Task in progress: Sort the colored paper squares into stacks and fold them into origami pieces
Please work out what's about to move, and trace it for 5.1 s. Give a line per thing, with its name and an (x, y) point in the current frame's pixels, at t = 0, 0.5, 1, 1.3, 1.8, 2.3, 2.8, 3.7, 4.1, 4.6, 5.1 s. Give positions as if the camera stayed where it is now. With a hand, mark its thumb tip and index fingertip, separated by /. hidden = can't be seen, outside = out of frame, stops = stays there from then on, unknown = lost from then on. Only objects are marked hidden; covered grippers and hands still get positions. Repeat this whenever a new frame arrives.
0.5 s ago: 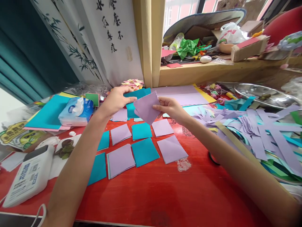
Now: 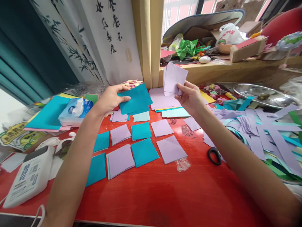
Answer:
teal paper squares: (135, 100) (138, 102) (142, 113) (143, 116) (141, 117) (142, 118) (141, 118) (139, 118) (163, 124) (172, 209) (171, 207)
stack of purple paper squares: (175, 79) (158, 94) (153, 102) (152, 105) (149, 103) (139, 91) (146, 100) (146, 101) (164, 161) outside outside
left hand: (132, 99)/(132, 91) (139, 98)/(140, 89) (147, 95)/(150, 96) (148, 96)/(145, 95) (140, 94)/(137, 91) (131, 88)/(131, 87) (136, 90)/(134, 92) (141, 101)/(139, 101) (162, 129)/(151, 128) (173, 203)/(169, 203) (159, 193)/(163, 184)
right hand: (177, 85)/(175, 84) (161, 94)/(159, 96) (157, 100)/(156, 97) (155, 102)/(154, 102) (155, 103)/(153, 105) (156, 102)/(155, 107) (155, 102)/(153, 106) (156, 100)/(153, 105) (175, 153)/(186, 162) outside outside

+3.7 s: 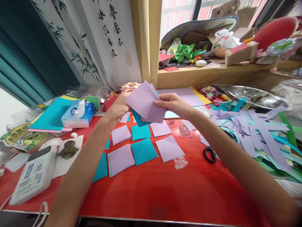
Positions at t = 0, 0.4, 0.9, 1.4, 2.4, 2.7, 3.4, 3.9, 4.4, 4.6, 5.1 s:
teal paper squares: (139, 119) (162, 125) (171, 208) (170, 205) (168, 200) (168, 201) (165, 204) (168, 213) (178, 199) stops
stack of purple paper squares: (145, 102) (162, 158) outside outside outside outside outside outside outside outside (160, 213)
left hand: (140, 102)/(138, 103) (160, 128)/(150, 127) (171, 196)/(167, 196) (157, 188)/(162, 180) (155, 220)/(163, 201) (155, 226)/(162, 206) (144, 226)/(156, 216) outside/(152, 220) (158, 220)/(157, 218) (155, 219)/(153, 214) (144, 211)/(143, 211)
right hand: (155, 101)/(152, 106) (171, 149)/(182, 157) outside outside outside outside outside outside outside outside outside

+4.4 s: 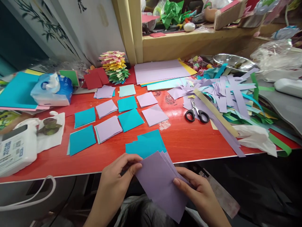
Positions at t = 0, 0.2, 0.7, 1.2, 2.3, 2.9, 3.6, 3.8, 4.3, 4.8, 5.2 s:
teal paper squares: (147, 145) (147, 145) (147, 145) (147, 145) (147, 145) (147, 145) (147, 145) (147, 145) (158, 148) (164, 167) (168, 167)
stack of purple paper squares: (161, 183) (159, 180) (143, 158) (155, 181) (150, 170) (142, 156) (136, 155) (142, 155) (141, 155) (149, 167) (150, 164)
purple paper square: hidden hidden (172, 180) (180, 176) (176, 178) (195, 162) (181, 166) (200, 141) (187, 142) stops
left hand: (141, 162)/(141, 163) (139, 162)/(138, 161) (128, 158)/(128, 160) (144, 172)/(140, 182) (135, 159)/(129, 170) (130, 149)/(126, 154) (158, 168)/(162, 159) (151, 174)/(149, 152) (142, 168)/(153, 158) (150, 183)/(160, 170) (140, 157)/(142, 140)
right hand: (172, 177)/(164, 172) (172, 175)/(165, 173) (178, 170)/(173, 170) (174, 165)/(191, 179) (179, 163)/(172, 164) (209, 158)/(206, 154) (192, 161)/(186, 158) (207, 139)/(205, 136) (175, 159)/(169, 156) (165, 153)/(167, 136) (164, 153)/(166, 134)

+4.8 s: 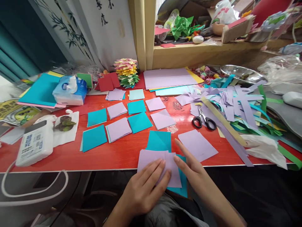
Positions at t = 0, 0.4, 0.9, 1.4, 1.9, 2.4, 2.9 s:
teal paper squares: (174, 169) (177, 169) (165, 142) (177, 149) (160, 138) (162, 132) (162, 140)
stack of purple paper squares: (159, 168) (160, 165) (163, 159) (164, 160) (162, 145) stops
left hand: (160, 183)/(170, 171) (151, 158)/(153, 142) (156, 160)/(155, 140) (160, 159)/(159, 148) (154, 146)/(147, 128) (157, 145)/(157, 136) (159, 146)/(155, 130)
right hand: (175, 155)/(175, 139) (173, 155)/(175, 138) (175, 150)/(178, 133) (170, 153)/(176, 135) (170, 148)/(182, 130) (174, 142)/(189, 125) (173, 145)/(183, 127)

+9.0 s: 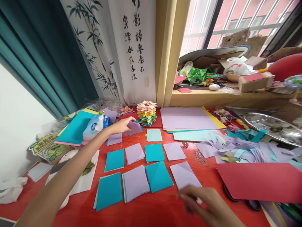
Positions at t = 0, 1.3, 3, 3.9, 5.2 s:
stack of purple paper squares: (133, 128) (137, 129) (133, 134) stops
large red paper sheet: (260, 182) (260, 182) (262, 183) (236, 144) (66, 113)
left hand: (130, 129)/(136, 122) (134, 135)/(131, 121) (138, 134)/(140, 123) (198, 151)/(199, 133) (54, 120)/(55, 121)
right hand: (176, 184)/(177, 199) (137, 132)/(141, 121) (239, 164)/(239, 163) (255, 146)/(244, 142) (226, 152)/(218, 149)

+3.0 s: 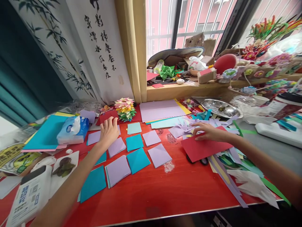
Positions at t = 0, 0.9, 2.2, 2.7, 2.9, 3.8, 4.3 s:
large red paper sheet: (207, 146) (185, 120) (32, 116) (45, 134) stops
left hand: (117, 128)/(118, 118) (164, 131)/(163, 118) (16, 126)/(18, 129) (32, 132)/(15, 134) (61, 130)/(54, 125) (115, 175)/(113, 156) (102, 190)/(95, 170)
right hand: (196, 137)/(196, 137) (197, 120)/(192, 119) (183, 129)/(179, 128) unknown

